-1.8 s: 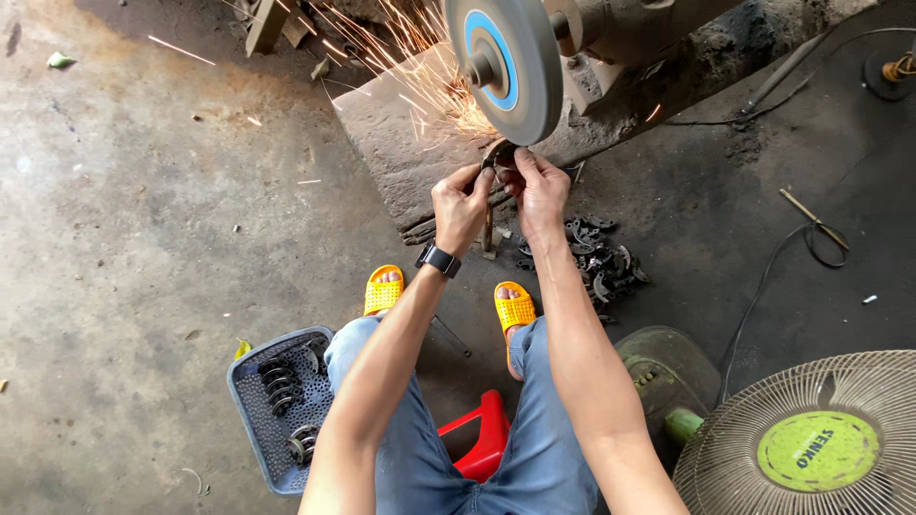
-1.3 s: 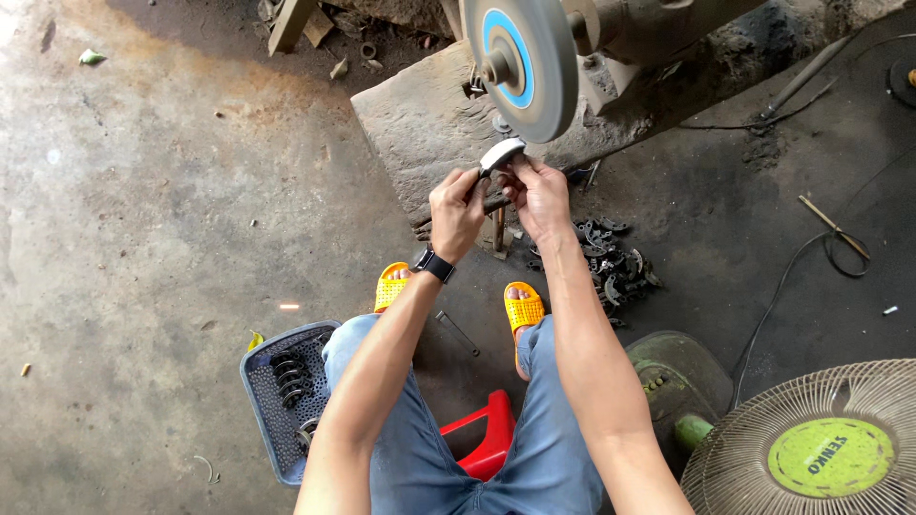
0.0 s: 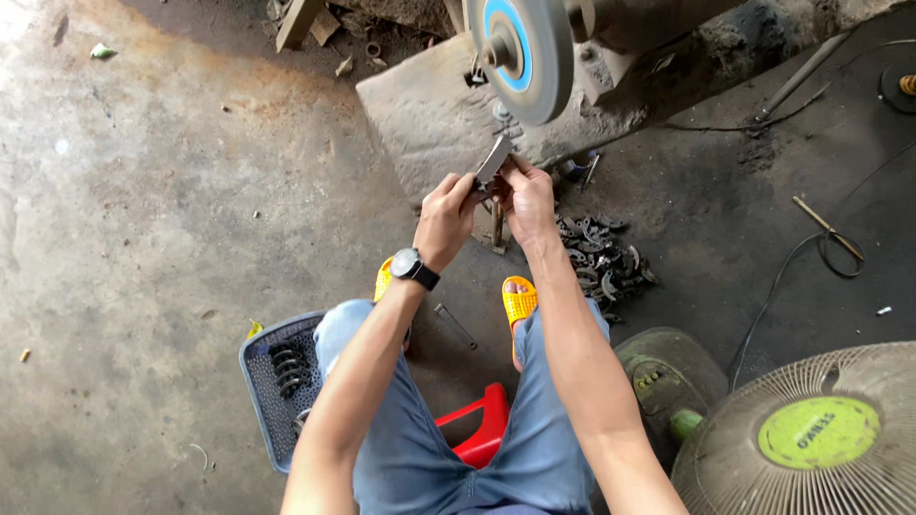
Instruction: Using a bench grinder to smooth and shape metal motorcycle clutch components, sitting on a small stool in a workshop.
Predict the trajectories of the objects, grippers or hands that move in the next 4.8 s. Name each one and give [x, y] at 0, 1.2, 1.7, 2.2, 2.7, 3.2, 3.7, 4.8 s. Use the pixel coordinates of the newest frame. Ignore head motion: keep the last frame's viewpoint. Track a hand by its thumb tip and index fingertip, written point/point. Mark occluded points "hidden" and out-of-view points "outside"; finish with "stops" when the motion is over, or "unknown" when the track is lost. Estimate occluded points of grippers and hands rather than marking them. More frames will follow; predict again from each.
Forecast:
curved metal clutch shoe: [492, 162] [474, 281] [318, 297] [270, 425] [288, 409] [292, 395] stops
left hand: [478, 197]/[480, 186] [453, 344]/[452, 327] [314, 371]/[301, 358] [265, 424]/[264, 430] [281, 409]/[276, 405] [286, 390]/[290, 392] [367, 388]/[373, 389] unknown
right hand: [500, 165]/[494, 164] [467, 288]/[453, 288] [480, 276]/[475, 276] [513, 258]/[511, 260] [394, 276]/[402, 271] [517, 252]/[515, 256] [601, 326]/[596, 325] [583, 286]/[587, 279]

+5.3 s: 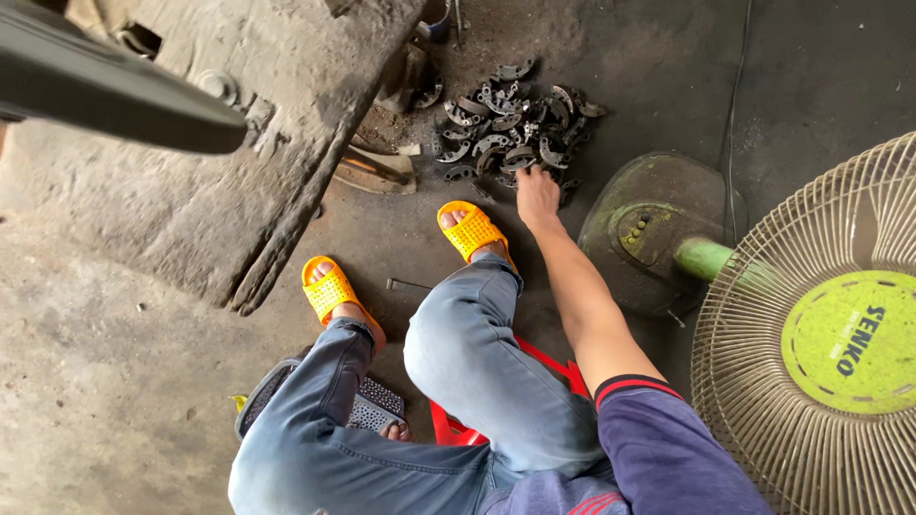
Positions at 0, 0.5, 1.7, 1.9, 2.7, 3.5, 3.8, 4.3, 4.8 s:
curved metal clutch shoe: [512, 211] [511, 214] [222, 184] [225, 169] [220, 180] [182, 200] [199, 197] stops
right hand: [522, 188]/[520, 181] [511, 203]/[514, 203] [287, 161]/[286, 162] [284, 147]/[283, 145] [274, 148]/[268, 149] [240, 175]/[236, 175] [241, 161]/[239, 163] [247, 167]/[241, 169] [238, 171]/[234, 169]

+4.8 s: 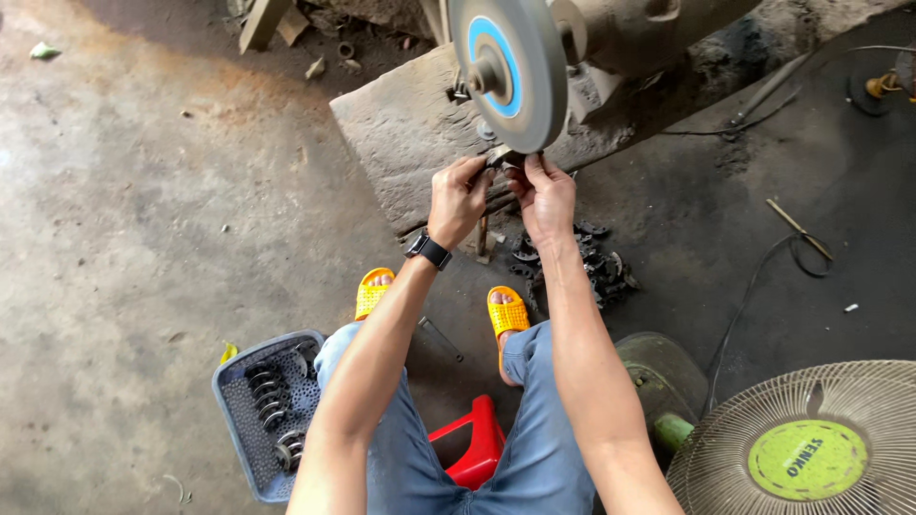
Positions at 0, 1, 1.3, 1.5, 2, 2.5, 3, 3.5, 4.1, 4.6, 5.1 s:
curved metal clutch shoe: [502, 156] [480, 153] [499, 154] [490, 151] [468, 155] [485, 154] [485, 153] [468, 152] [481, 152] [469, 155] [509, 154]
left hand: [492, 174]/[492, 172] [462, 182]/[464, 178] [487, 176]/[491, 175] [479, 175]/[481, 173] [455, 181]/[455, 172] [475, 183]/[476, 175] [475, 185]/[477, 180] [454, 187]/[457, 175] [467, 185]/[470, 175] [452, 181]/[453, 172] [497, 164]/[501, 161]
right hand: [528, 158]/[518, 157] [500, 158]/[491, 156] [524, 154]/[515, 153] [516, 153]/[507, 154] [490, 159]/[481, 158] [507, 154]/[498, 153] [505, 151]/[494, 157] [486, 154]/[477, 156] [500, 155]/[494, 156] [487, 159]/[480, 159] [530, 157]/[523, 156]

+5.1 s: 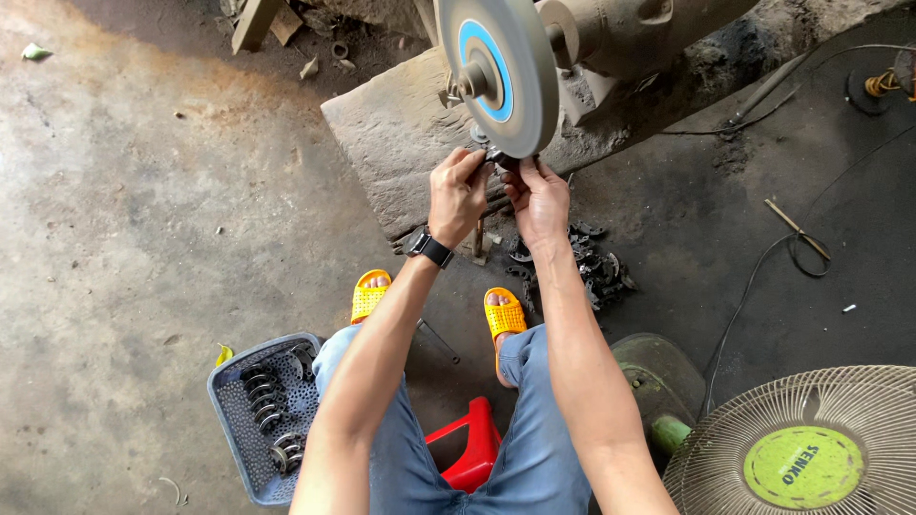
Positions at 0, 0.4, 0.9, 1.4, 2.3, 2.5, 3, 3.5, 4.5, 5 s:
curved metal clutch shoe: [501, 157] [491, 154] [461, 159] [486, 154] [516, 157] [524, 158] [528, 158] [496, 163] [474, 155] [460, 168]
left hand: [489, 168]/[493, 164] [482, 167]/[482, 164] [443, 181]/[442, 177] [472, 174]/[474, 169] [504, 165]/[506, 163] [512, 163]/[513, 159] [512, 166]/[515, 161] [476, 189]/[476, 176] [458, 189]/[462, 180] [442, 193]/[443, 183]
right hand: [523, 159]/[515, 159] [514, 158]/[508, 160] [476, 167]/[472, 163] [509, 158]/[502, 156] [545, 155]/[537, 159] [550, 153]/[541, 157] [552, 154]/[543, 160] [512, 174]/[508, 172] [492, 158]/[486, 157] [475, 176]/[471, 170]

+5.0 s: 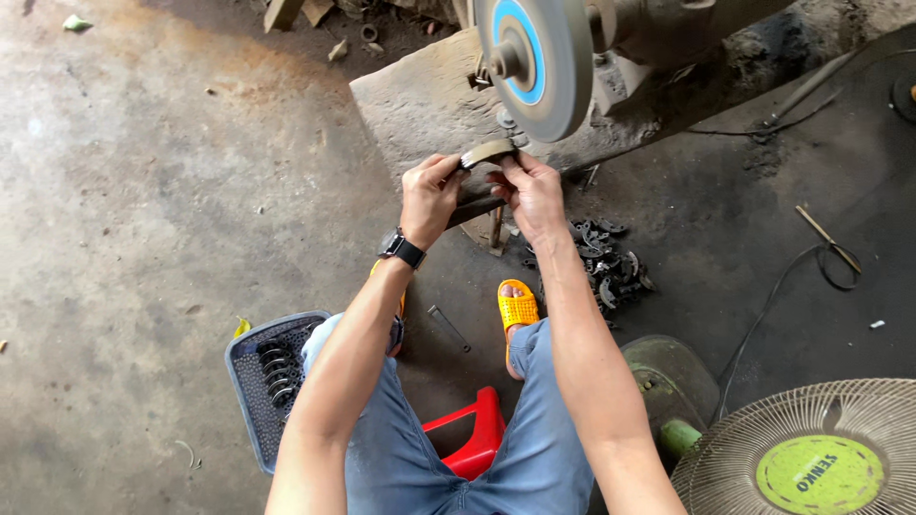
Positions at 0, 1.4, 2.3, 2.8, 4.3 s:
curved metal clutch shoe: [488, 150] [520, 146] [509, 146] [533, 150] [416, 327]
left hand: [469, 174]/[470, 164] [502, 167]/[503, 161] [499, 175]/[503, 171] [500, 160]/[514, 150] [422, 381]/[418, 362]
right hand: [503, 158]/[498, 153] [537, 156]/[530, 157] [529, 144]/[520, 148] [548, 154]/[540, 154] [426, 308]/[421, 305]

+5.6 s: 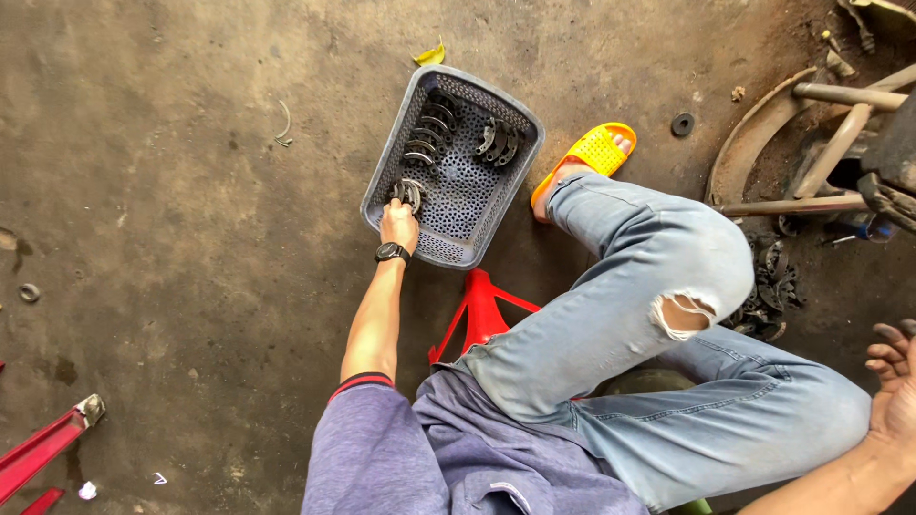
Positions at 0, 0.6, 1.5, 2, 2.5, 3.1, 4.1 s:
curved metal clutch shoe: [404, 193] [408, 188] hidden hidden hidden hidden [711, 320]
curved metal clutch shoe: hidden hidden hidden hidden [872, 355] outside outside
left hand: [410, 216]/[409, 218] [408, 210]/[414, 208] [511, 272]/[512, 268] unknown
right hand: outside/[904, 324] [915, 327]/[901, 321] [773, 372]/[775, 368] [786, 288]/[782, 289] [866, 348]/[863, 357] outside outside

